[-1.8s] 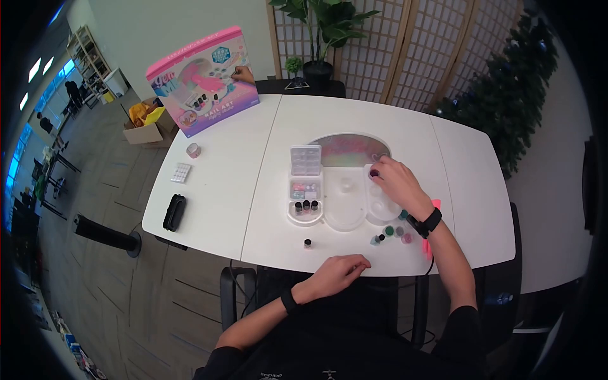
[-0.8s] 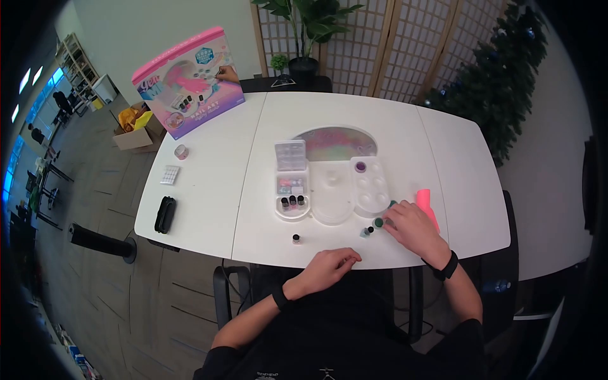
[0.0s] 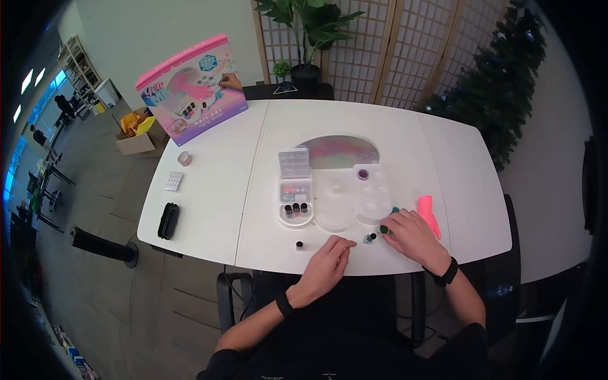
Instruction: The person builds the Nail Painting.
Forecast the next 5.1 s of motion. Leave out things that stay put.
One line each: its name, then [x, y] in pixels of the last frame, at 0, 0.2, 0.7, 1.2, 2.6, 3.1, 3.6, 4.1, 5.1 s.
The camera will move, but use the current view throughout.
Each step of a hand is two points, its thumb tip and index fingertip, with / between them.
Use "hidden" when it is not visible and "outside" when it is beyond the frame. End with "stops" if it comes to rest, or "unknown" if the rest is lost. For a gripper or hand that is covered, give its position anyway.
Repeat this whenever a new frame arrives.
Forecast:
green glitter jar: [384, 229] [390, 202] [378, 173] stops
pink glitter jar: [399, 235] [399, 235] [399, 235] [399, 235] [370, 189] stops
teal glitter jar: [395, 210] [395, 210] [395, 210] [395, 210] [395, 210] [395, 210] [395, 210] [400, 193] [382, 189]
left hand: [348, 253]/[354, 245] [348, 244]/[354, 228] [345, 242]/[352, 221] stops
right hand: [386, 237]/[386, 226] [394, 211]/[392, 199] [382, 178]/[380, 172] [392, 183]/[391, 174] [371, 193]/[373, 187] [368, 191]/[369, 187] [398, 205]/[400, 198] [401, 200]/[402, 191] [384, 196]/[382, 185]

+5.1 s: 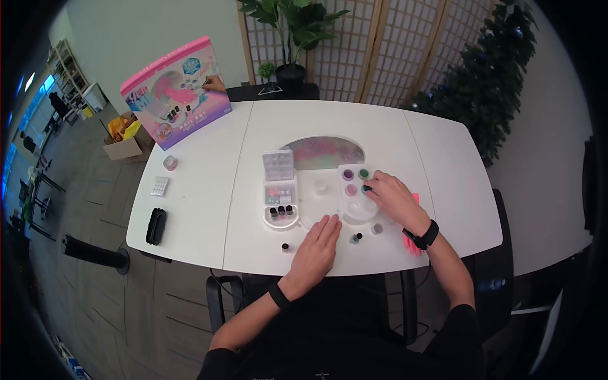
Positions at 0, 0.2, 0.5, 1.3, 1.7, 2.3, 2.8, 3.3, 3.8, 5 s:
silver glitter jar: [377, 229] [377, 229] [377, 229] [366, 211] [354, 205] stops
white glitter jar: hidden hidden hidden hidden hidden [388, 219] [376, 205] stops
right hand: [369, 195]/[367, 184] [376, 204]/[375, 192] [381, 236]/[382, 228] [368, 221]/[368, 210] [356, 213]/[354, 203] [390, 224]/[390, 216] [376, 211]/[377, 199] [374, 211]/[373, 200] [373, 211]/[374, 201] [404, 234]/[417, 201]

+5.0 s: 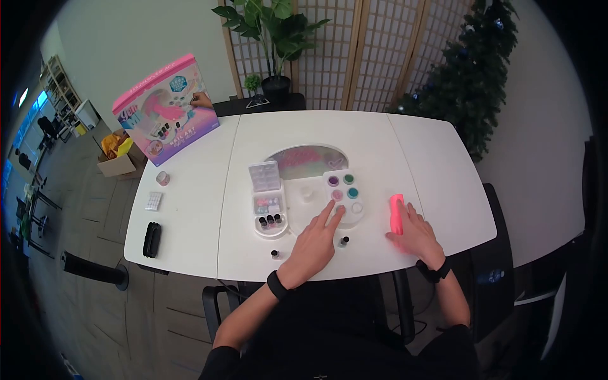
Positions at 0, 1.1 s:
pink practice hand model: [396, 217] [288, 199]
left hand: [325, 236]/[341, 209] [298, 197]/[296, 193]
right hand: [392, 235]/[403, 201] [304, 207]/[310, 180]

